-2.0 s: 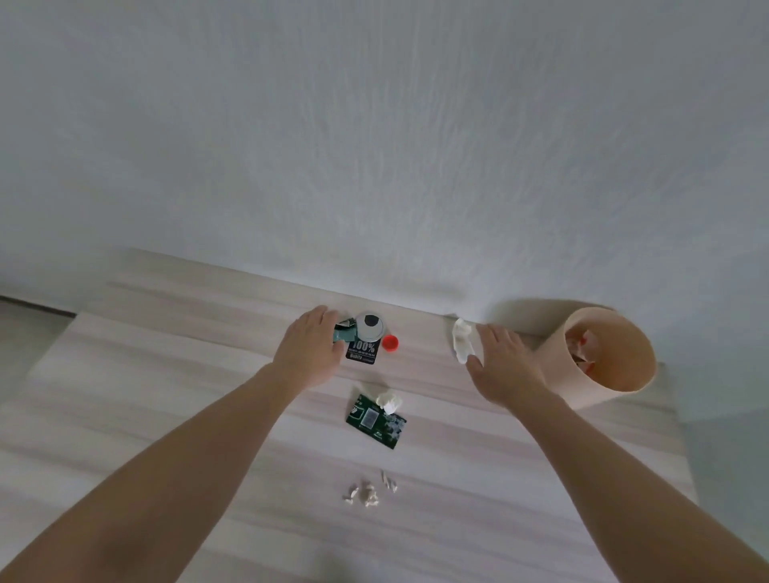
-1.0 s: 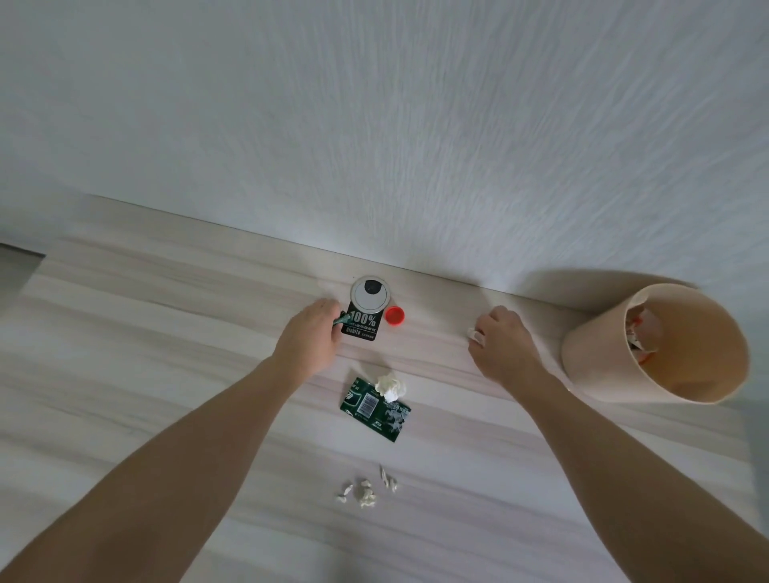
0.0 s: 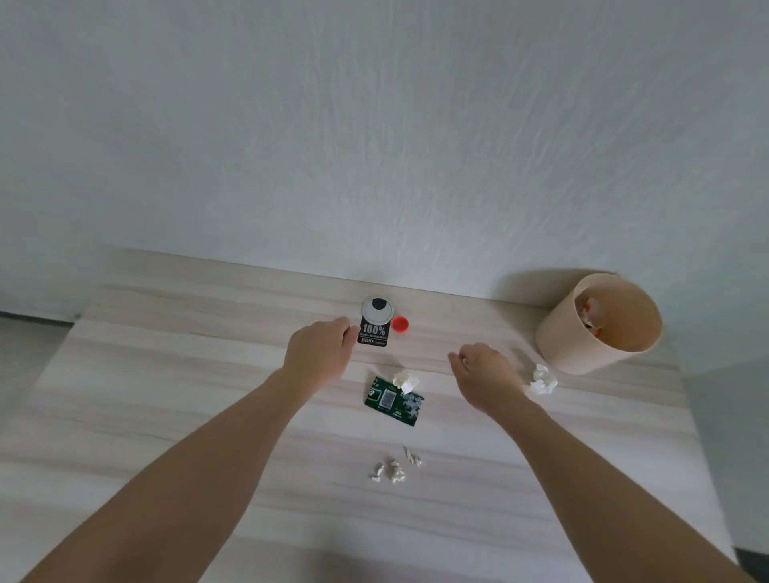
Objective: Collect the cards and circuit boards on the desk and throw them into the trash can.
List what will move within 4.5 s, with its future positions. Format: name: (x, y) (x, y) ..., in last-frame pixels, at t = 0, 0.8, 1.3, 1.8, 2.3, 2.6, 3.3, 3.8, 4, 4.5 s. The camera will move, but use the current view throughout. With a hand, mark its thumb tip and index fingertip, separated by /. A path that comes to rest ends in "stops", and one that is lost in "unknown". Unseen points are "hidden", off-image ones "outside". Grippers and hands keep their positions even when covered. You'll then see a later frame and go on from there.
red bottle cap: (400, 325) (400, 325) (395, 316) (373, 330) (383, 370) (389, 395) hidden hidden hidden hidden
green printed packet: (394, 402) (394, 402) (394, 402) (394, 402) (394, 402) (394, 402) (407, 399) (410, 386) (403, 374) (428, 355)
crumpled white tissue: (543, 380) (543, 380) (543, 380) (543, 380) (543, 380) (543, 380) (544, 372) (534, 391) (537, 391) (564, 382)
left hand: (353, 323)/(340, 342) (393, 327)/(400, 305) (393, 323)/(392, 315) (378, 329)/(369, 338) (378, 372)/(387, 365) (401, 392)/(397, 374) (417, 416)/(399, 382) (411, 387)/(404, 384) (405, 378)/(400, 374) (426, 365)/(435, 359)
right hand: (453, 350)/(464, 371) (396, 379)/(406, 353) (403, 369)/(409, 372) (430, 366)/(430, 367) (483, 386)/(480, 388) (500, 399)/(511, 378) (526, 393)/(541, 369) (524, 390)/(531, 390) (534, 392)/(534, 390) (565, 384)/(556, 383)

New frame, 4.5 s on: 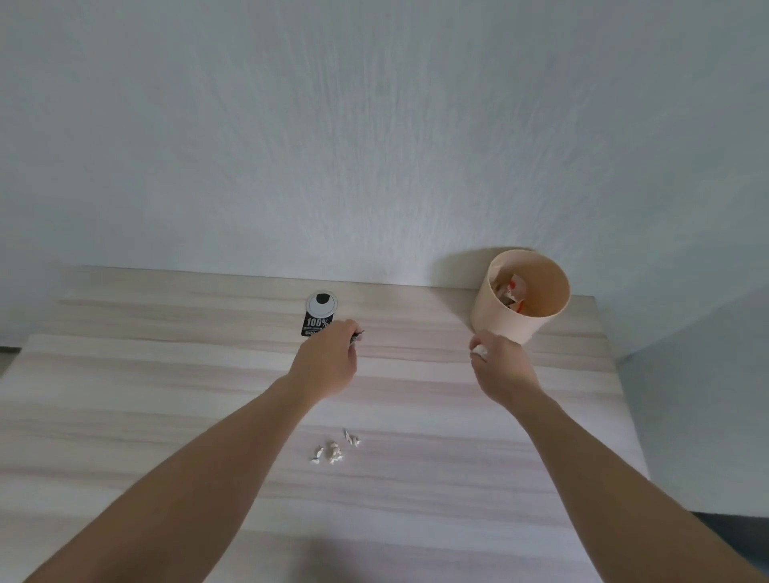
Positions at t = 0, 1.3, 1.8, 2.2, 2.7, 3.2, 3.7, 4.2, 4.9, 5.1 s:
green printed packet: (357, 337) (400, 296) (522, 257) (551, 244) (526, 251) (516, 304) stops
crumpled white tissue: (479, 350) (677, 371) (768, 326) (766, 289) (709, 282) (710, 287) (698, 273) (620, 288) (532, 304) (532, 304)
left hand: (348, 344)/(358, 338) (387, 314)/(369, 321) (542, 267)/(538, 270) (590, 246)/(587, 244) (576, 244)/(565, 238) (577, 253)/(557, 206) (520, 238)/(507, 198) (420, 250)/(412, 219) (379, 252)/(371, 226) (378, 255)/(368, 227)
right hand: (479, 351)/(471, 351) (668, 386)/(671, 387) outside outside (724, 279)/(726, 284) (728, 283)/(727, 288) (716, 272)/(715, 276) (588, 252)/(592, 250) (525, 257)/(536, 222) (532, 259)/(546, 222)

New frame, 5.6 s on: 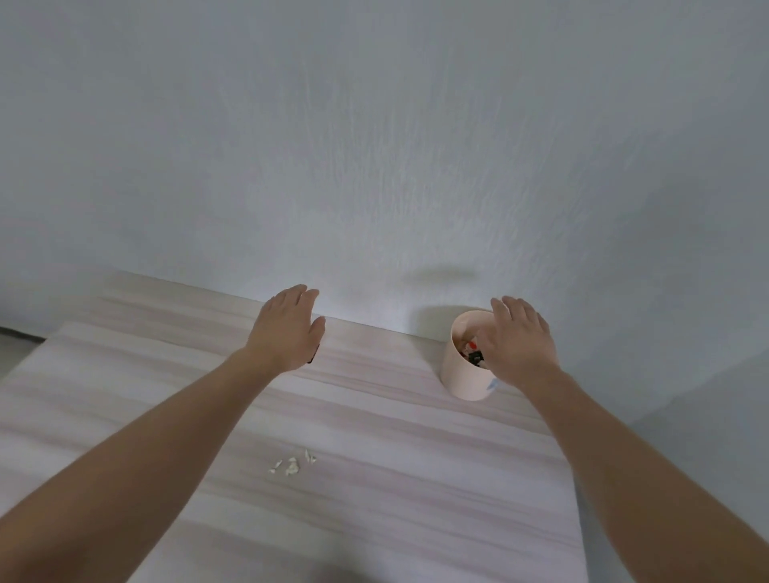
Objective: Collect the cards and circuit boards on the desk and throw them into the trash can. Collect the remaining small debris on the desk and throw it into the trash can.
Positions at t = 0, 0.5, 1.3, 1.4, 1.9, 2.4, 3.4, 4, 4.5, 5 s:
clump of white paper scraps: (288, 466) (288, 466) (288, 466) (288, 466) (293, 461) (288, 461) (269, 462) (270, 465) hidden hidden
tiny white paper bits: (310, 457) (310, 457) (310, 457) (310, 457) (310, 457) (310, 457) (310, 457) (287, 457) (274, 453) (274, 453)
left hand: (317, 317)/(311, 292) (226, 340)/(228, 311) (245, 442)/(250, 414) (256, 448)/(258, 421) (292, 464)/(285, 454) (269, 463)/(276, 463) (253, 451)/(269, 443) (272, 465)/(270, 462) (248, 457)/(252, 456) (246, 459)/(260, 456)
right hand: (486, 329)/(497, 300) (382, 362)/(406, 337) (342, 448)/(357, 414) (345, 448)/(359, 415) (351, 453)/(365, 424) (314, 461)/(325, 434) (312, 456)/(306, 452) (292, 463)/(292, 461) (311, 459)/(303, 461) (324, 457)/(305, 450)

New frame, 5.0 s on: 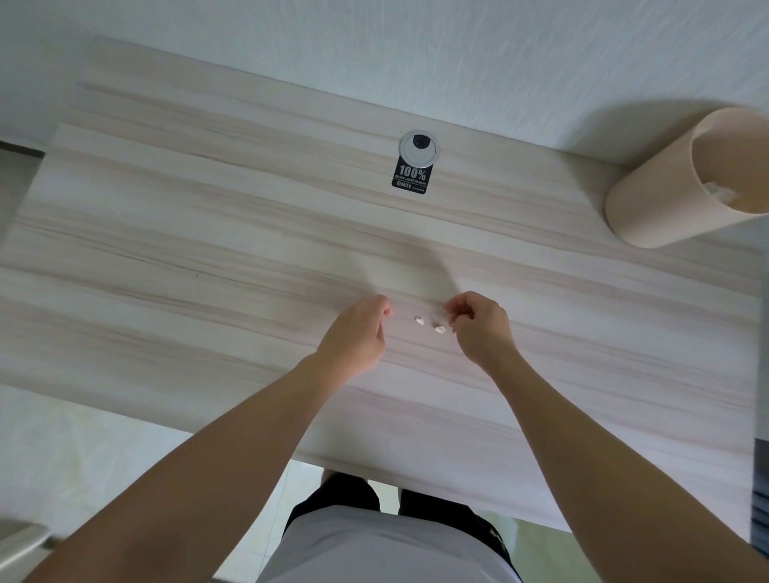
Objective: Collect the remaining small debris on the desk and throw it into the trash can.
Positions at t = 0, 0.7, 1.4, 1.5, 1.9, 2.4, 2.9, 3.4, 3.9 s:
left hand: (370, 319)/(385, 315) (369, 322)/(384, 315) (361, 323)/(372, 315) (358, 323)/(370, 314) (367, 302)/(370, 306) (399, 268)/(415, 270) (598, 211)/(613, 208) (686, 85)/(696, 88) (693, 30)/(704, 37)
right hand: (470, 320)/(445, 312) (454, 325)/(445, 325) (421, 323)/(420, 324) (424, 320)/(425, 324) (440, 309)/(429, 309) (528, 297)/(513, 302) outside/(753, 246) outside outside

